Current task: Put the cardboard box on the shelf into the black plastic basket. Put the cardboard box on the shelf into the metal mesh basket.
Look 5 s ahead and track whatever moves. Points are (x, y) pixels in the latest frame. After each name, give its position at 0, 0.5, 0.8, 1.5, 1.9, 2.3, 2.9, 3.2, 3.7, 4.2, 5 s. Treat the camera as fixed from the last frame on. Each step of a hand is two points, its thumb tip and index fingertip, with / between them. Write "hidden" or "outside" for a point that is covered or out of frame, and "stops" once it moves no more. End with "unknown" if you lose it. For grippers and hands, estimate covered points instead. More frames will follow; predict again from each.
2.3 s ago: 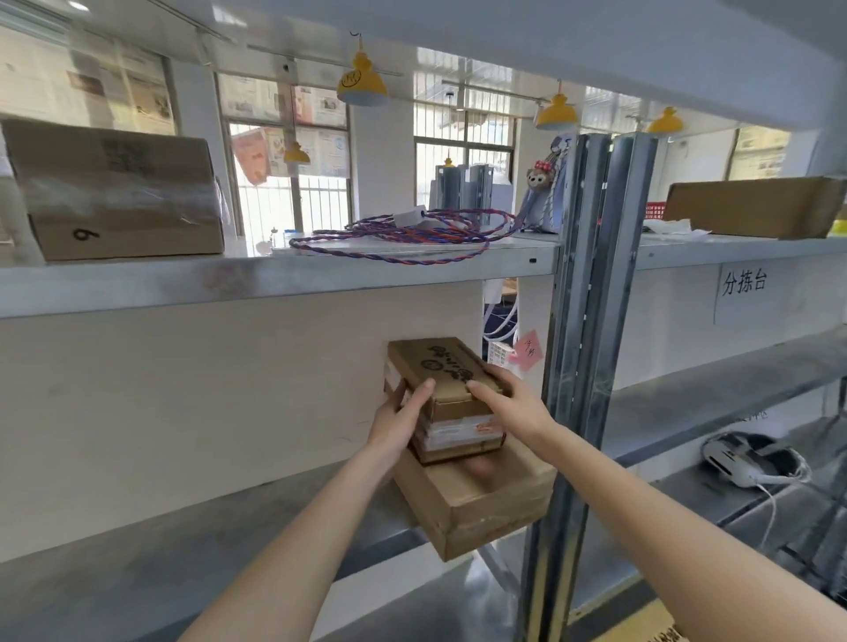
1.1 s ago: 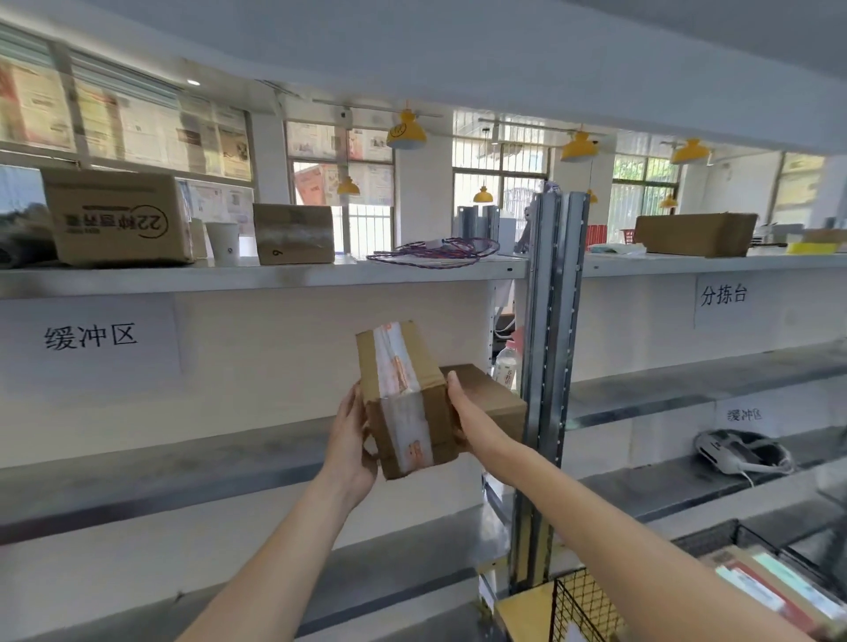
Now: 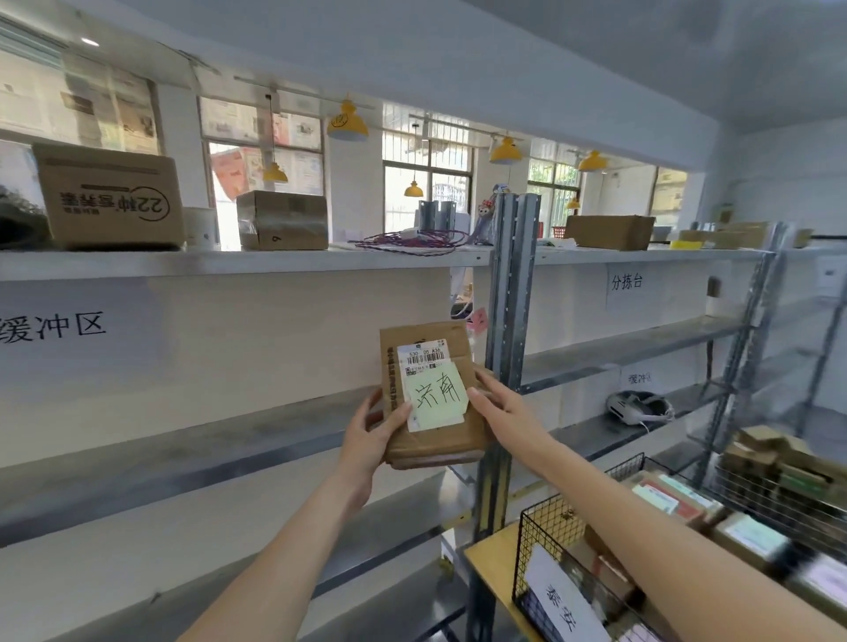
small cardboard box with green note and white tape: (431, 393) (639, 460) outside outside outside outside stops
large cardboard box with yellow note: (445, 374) (445, 374) (445, 374) (445, 374) (445, 374) (445, 374) (445, 374) (445, 374) (440, 366) (440, 374) (406, 385)
left hand: (414, 406)/(388, 391) (618, 447)/(588, 433) (832, 551)/(788, 533) outside outside outside/(839, 557) (475, 377)/(454, 353) (395, 360)/(377, 347) (418, 359)/(398, 350) (428, 364)/(412, 369) (388, 376)/(367, 362)
right hand: (468, 392)/(471, 367) (698, 466)/(698, 451) outside outside outside outside (530, 377)/(535, 354) (450, 359)/(456, 340) (445, 353)/(450, 338) (446, 365)/(456, 355) (420, 394)/(441, 373)

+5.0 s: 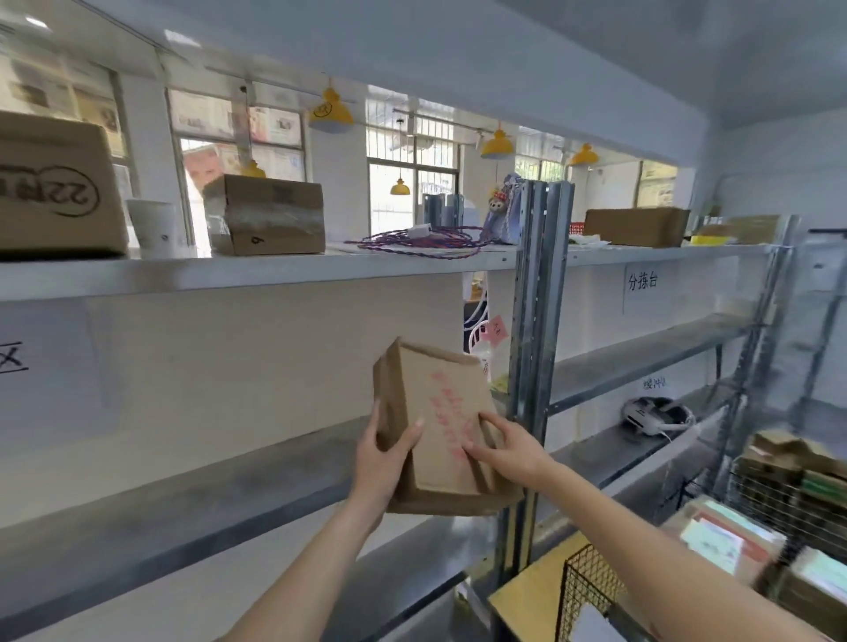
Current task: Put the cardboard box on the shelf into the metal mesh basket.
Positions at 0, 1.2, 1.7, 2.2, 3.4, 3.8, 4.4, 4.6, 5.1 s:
large cardboard box with yellow note: (442, 429) (607, 444) (709, 453) (814, 490) (674, 566) (681, 597) (651, 543) (637, 511) (636, 521)
left hand: (421, 420)/(389, 399) (592, 449)/(554, 456) (658, 470)/(610, 429) (743, 470)/(699, 441) (678, 557)/(598, 534) (693, 598)/(617, 581) (629, 527)/(578, 511) (613, 487)/(574, 470) (611, 468)/(589, 462)
right hand: (461, 439)/(480, 407) (677, 447)/(683, 401) (808, 476)/(811, 444) outside (743, 587)/(775, 592) (747, 613)/(783, 614) (740, 564)/(771, 576) (747, 519)/(760, 537) (744, 549)/(771, 568)

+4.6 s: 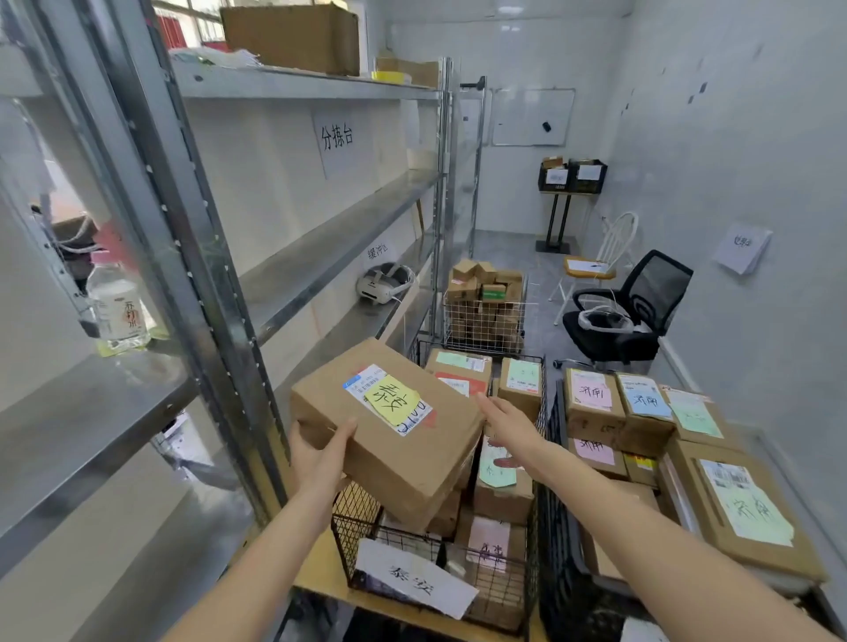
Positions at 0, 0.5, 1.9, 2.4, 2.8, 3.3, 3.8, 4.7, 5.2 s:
large cardboard box with yellow note: (386, 426) (389, 423) (374, 376) (378, 378) (367, 401) (415, 411) (420, 411) (418, 421) (418, 427)
cardboard box with red print and green note: (461, 389) (461, 389) (456, 380) (470, 379) (462, 404) (501, 417) (509, 420) stops
left hand: (354, 421)/(306, 415) (350, 384)/(326, 384) (359, 335)/(358, 348) (356, 334)/(351, 353) (347, 353)/(345, 373) (393, 371)/(394, 380) (407, 374)/(403, 379) (409, 408)/(404, 385) (407, 468)/(410, 403)
right hand: (481, 390)/(489, 395) (478, 406)/(495, 405) (479, 398)/(489, 382) (494, 384)/(504, 372) (486, 403)/(496, 389) (514, 423)/(530, 399) (497, 417)/(525, 396) (431, 465)/(445, 417) (431, 470)/(443, 414)

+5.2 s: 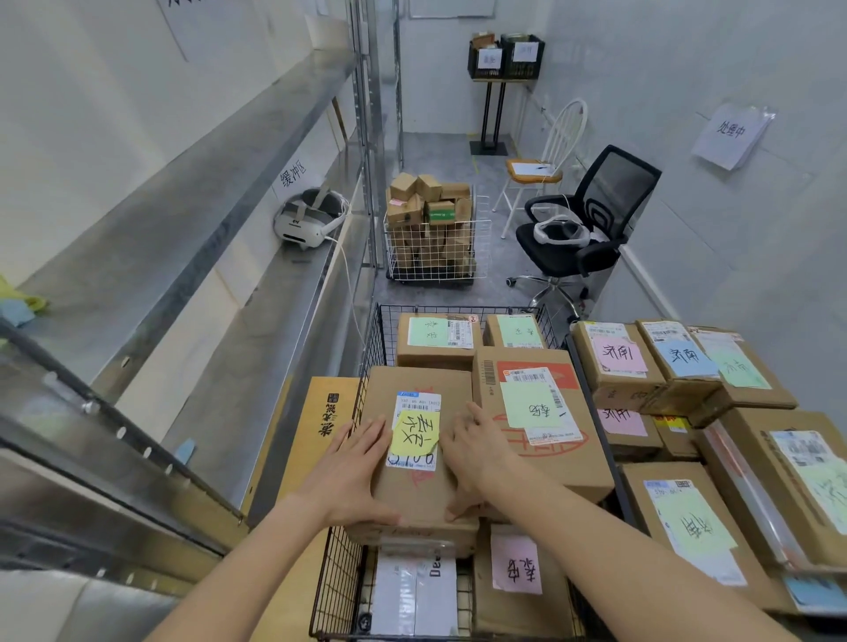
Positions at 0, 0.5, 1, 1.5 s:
large cardboard box with yellow note: (414, 453) (417, 437) stops
left hand: (410, 519)/(393, 415) (403, 510)/(390, 423) (409, 499)/(388, 416) (511, 489)/(492, 401)
right hand: (443, 510)/(441, 419) (458, 497)/(442, 432) (456, 507)/(436, 434) (532, 496)/(528, 411)

